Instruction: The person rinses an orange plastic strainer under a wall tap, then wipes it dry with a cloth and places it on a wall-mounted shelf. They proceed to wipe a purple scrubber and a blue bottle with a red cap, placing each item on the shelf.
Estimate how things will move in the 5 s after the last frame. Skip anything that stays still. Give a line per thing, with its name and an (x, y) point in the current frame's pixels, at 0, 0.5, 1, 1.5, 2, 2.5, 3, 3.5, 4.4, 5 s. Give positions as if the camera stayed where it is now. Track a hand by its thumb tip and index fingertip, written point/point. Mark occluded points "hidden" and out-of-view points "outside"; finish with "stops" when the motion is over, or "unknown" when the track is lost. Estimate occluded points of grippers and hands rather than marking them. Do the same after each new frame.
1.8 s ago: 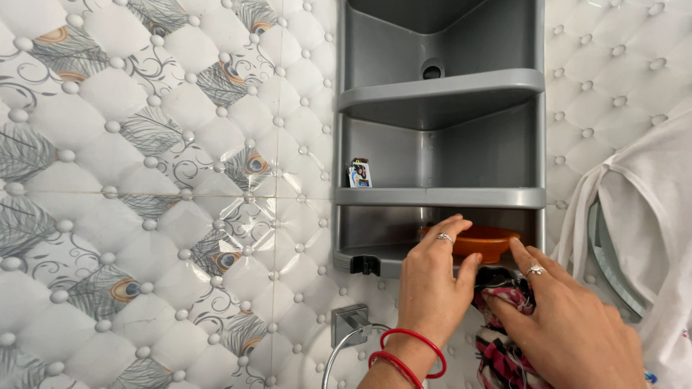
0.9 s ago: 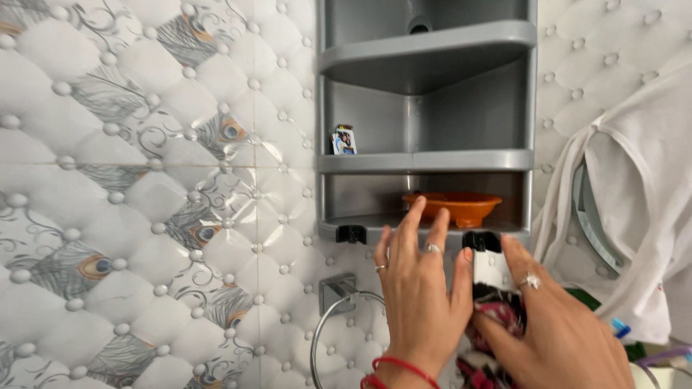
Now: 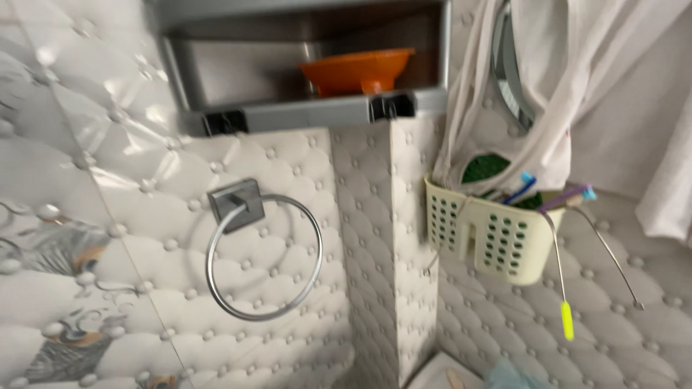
pink and black patterned cloth: (455, 388) outside outside outside (449, 387) (338, 258) (218, 156) outside outside hidden
purple scrub brush with orange bristles: hidden hidden outside outside (417, 350) (328, 223) (222, 54) outside outside outside

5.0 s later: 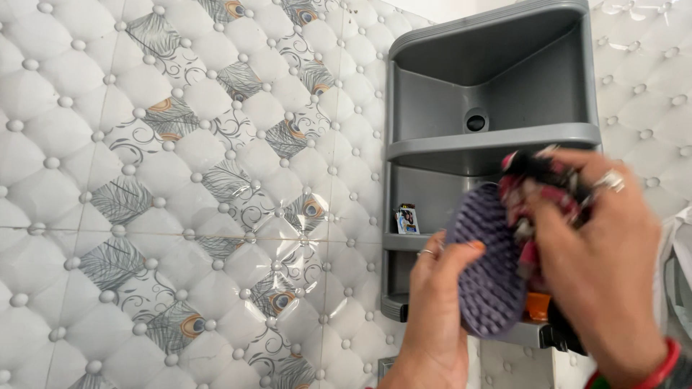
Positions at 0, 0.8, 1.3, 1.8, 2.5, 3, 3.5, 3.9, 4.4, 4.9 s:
pink and black patterned cloth: (544, 205) (478, 273) (498, 248) (496, 289) (472, 321) (491, 316) (515, 354) outside outside (515, 236)
purple scrub brush with orange bristles: (488, 259) (457, 322) (469, 312) (440, 295) (421, 282) (419, 273) (443, 298) (424, 330) (438, 332) (469, 201)
left hand: (473, 237)/(470, 223) (443, 261)/(481, 247) (457, 292)/(485, 268) (408, 280)/(437, 255) (393, 271)/(368, 238) (392, 263)/(372, 228) (422, 287)/(392, 261) (402, 317)/(376, 286) (412, 312)/(398, 274) (476, 206)/(439, 153)
right hand: (522, 200)/(533, 172) (467, 272)/(470, 234) (493, 232)/(484, 201) (492, 275)/(490, 264) (460, 350)/(455, 329) (461, 352)/(449, 329) (505, 383)/(496, 340) outside/(471, 384) outside (527, 235)/(523, 214)

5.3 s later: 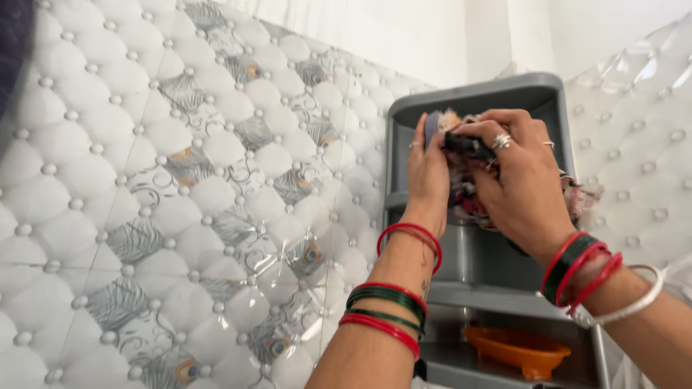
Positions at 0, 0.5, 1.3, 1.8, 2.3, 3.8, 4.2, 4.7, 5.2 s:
pink and black patterned cloth: (474, 173) (516, 162) (530, 205) (507, 211) (529, 202) (511, 184) (524, 194) (488, 205) (494, 224)
purple scrub brush with orange bristles: (443, 146) (477, 165) (488, 183) (465, 161) (495, 183) (491, 194) (498, 202) (464, 203) (455, 210)
left hand: (439, 135)/(431, 112) (478, 140)/(466, 120) (462, 147)/(483, 138) (441, 129)/(448, 126) (517, 171)/(488, 185) (497, 160)/(500, 152) (499, 177)/(508, 170) (453, 180)/(474, 189) (437, 182)/(462, 187)
right hand: (480, 162)/(469, 130) (520, 126)/(518, 105) (537, 152)/(523, 154) (518, 158)/(501, 155) (536, 164)/(530, 156) (513, 163)/(507, 136) (525, 169)/(521, 147) (486, 185)/(478, 163) (483, 223)/(463, 194)

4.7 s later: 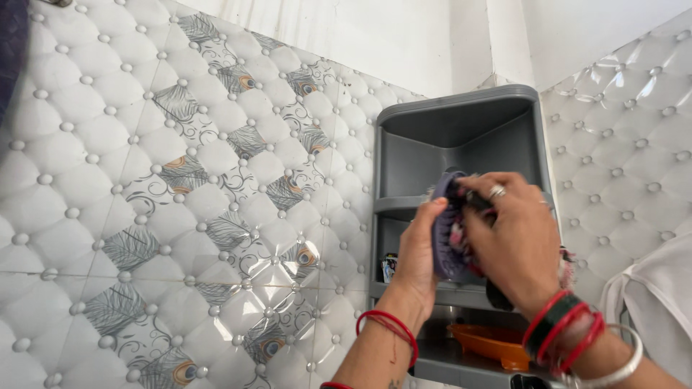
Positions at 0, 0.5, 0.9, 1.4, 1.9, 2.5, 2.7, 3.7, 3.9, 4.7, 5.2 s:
pink and black patterned cloth: (472, 227) (479, 246) (505, 251) (472, 246) (481, 246) (517, 269) (527, 249) (499, 238) (494, 243) (485, 261) (494, 243)
purple scrub brush with orange bristles: (449, 225) (441, 232) (447, 243) (456, 275) (445, 212) (445, 220) (457, 227) (444, 209) (442, 217) (436, 199) (453, 200)
left hand: (437, 202)/(458, 210) (421, 205)/(447, 208) (433, 211)/(461, 223) (471, 264)/(472, 226) (458, 227)/(454, 193) (450, 223)/(400, 176) (464, 249)/(418, 209) (455, 186)/(445, 188) (453, 194)/(436, 193) (425, 178)/(411, 177) (457, 202)/(404, 190)
right hand: (469, 207)/(461, 186) (468, 245)/(447, 217) (491, 223)/(479, 201) (475, 237)/(456, 215) (490, 223)/(476, 193) (494, 223)/(488, 210) (511, 214)/(502, 198) (501, 259)/(476, 195) (486, 247)/(476, 197) (480, 253)/(477, 215) (508, 221)/(522, 192)

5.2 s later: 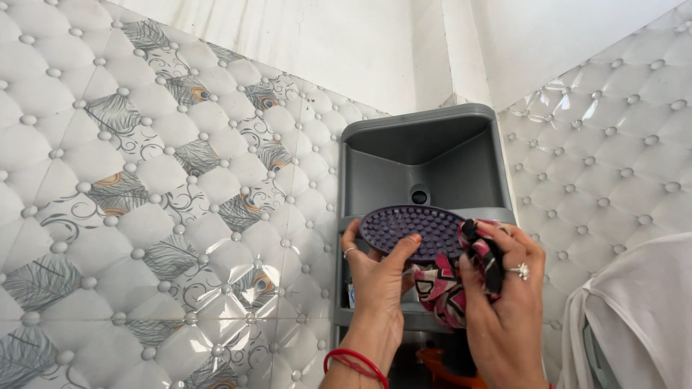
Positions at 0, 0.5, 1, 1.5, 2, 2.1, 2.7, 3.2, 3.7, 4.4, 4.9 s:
pink and black patterned cloth: (454, 281) (467, 274) (444, 295) (479, 261) (494, 224) (494, 223) (518, 246) (512, 250) (518, 259) (505, 242) (512, 224)
purple scrub brush with orange bristles: (414, 232) (433, 248) (429, 238) (431, 209) (461, 160) (459, 163) (454, 184) (447, 191) (449, 196) (455, 183) (453, 159)
left hand: (419, 236)/(366, 220) (431, 245)/(433, 242) (417, 239)/(414, 227) (416, 214)/(407, 191) (436, 177)/(429, 156) (441, 182)/(434, 160) (448, 193)/(451, 181) (454, 197)/(421, 177) (466, 209)/(428, 205) (475, 179)/(455, 202) (448, 172)/(429, 166)
right hand: (468, 258)/(482, 230) (465, 277)/(465, 241) (441, 288)/(430, 251) (458, 204)/(474, 175) (478, 159)/(493, 129) (474, 164)/(482, 137) (502, 195)/(499, 175) (493, 229)/(480, 188) (480, 244)/(470, 194) (458, 210)/(463, 178) (471, 182)/(467, 140)

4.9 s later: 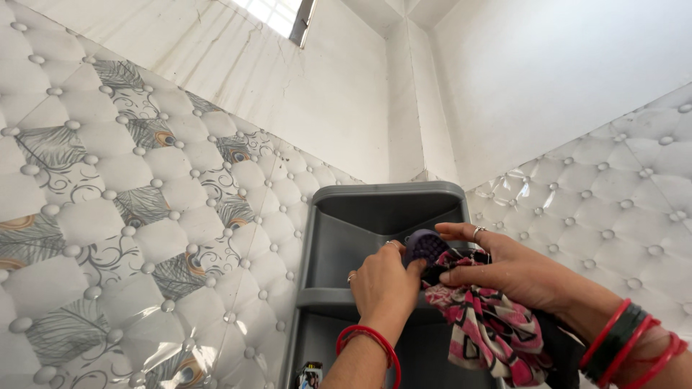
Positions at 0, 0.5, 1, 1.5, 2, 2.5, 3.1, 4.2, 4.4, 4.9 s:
pink and black patterned cloth: (487, 324) (515, 324) (512, 342) (512, 350) (509, 350) (521, 374) outside hidden hidden hidden
purple scrub brush with orange bristles: (426, 251) (436, 248) (448, 264) (446, 269) (441, 267) (448, 270) (437, 268) hidden hidden hidden
left hand: (421, 261)/(402, 253) (423, 244)/(411, 236) (422, 270)/(423, 250) (427, 273)/(426, 275) (429, 284)/(421, 278) (445, 307)/(421, 260) outside/(480, 346) unknown
right hand: (444, 276)/(439, 230) (470, 284)/(453, 239) (479, 315)/(476, 258) (481, 323)/(470, 260) (476, 322)/(461, 258) (485, 339)/(480, 270) outside/(508, 351) unknown

